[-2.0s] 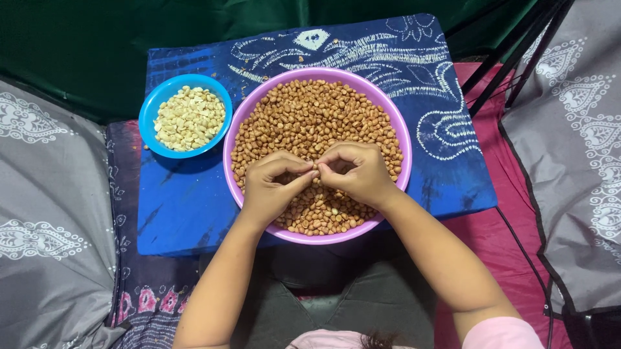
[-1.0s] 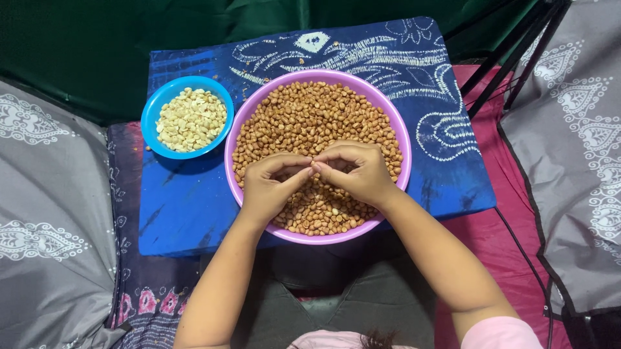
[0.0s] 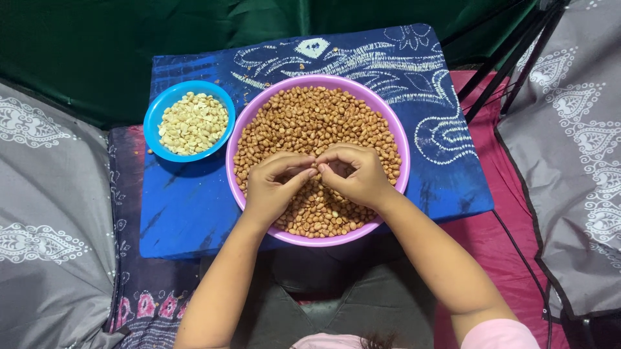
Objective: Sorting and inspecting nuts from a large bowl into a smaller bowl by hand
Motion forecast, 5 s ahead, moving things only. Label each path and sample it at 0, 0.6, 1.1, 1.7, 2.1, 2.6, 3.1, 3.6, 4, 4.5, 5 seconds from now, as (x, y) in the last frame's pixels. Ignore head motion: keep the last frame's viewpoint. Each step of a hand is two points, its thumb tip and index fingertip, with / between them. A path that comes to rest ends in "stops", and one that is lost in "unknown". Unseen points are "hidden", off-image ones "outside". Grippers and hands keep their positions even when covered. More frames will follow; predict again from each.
right hand: (319, 162)/(316, 164) (320, 165)/(323, 168) (318, 163)/(318, 167) (320, 165)/(323, 169) (314, 165)/(313, 165) (316, 165)/(317, 169) (317, 164)/(322, 168) (316, 166)/(321, 171) (326, 156)/(329, 168) (317, 163)/(315, 162) (317, 162)/(315, 163)

